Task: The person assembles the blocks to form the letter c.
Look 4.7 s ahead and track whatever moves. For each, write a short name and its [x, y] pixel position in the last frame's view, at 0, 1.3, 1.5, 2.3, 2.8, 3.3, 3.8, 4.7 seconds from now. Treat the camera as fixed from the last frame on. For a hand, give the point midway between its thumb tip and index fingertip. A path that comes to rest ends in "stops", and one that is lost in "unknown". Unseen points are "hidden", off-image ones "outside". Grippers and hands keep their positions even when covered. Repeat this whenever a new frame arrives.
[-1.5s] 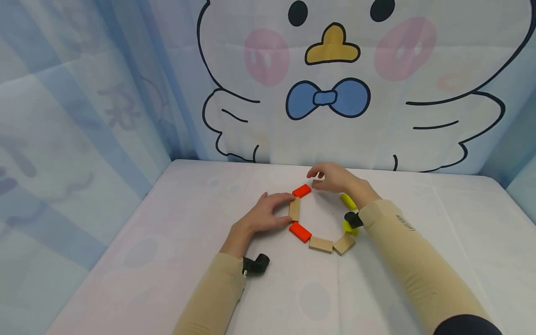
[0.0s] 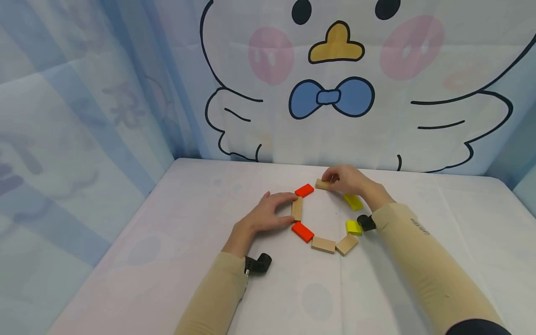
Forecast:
right hand: [326, 185] [322, 187] [321, 187] [327, 183] [343, 183] [353, 192] [352, 201] [346, 195]

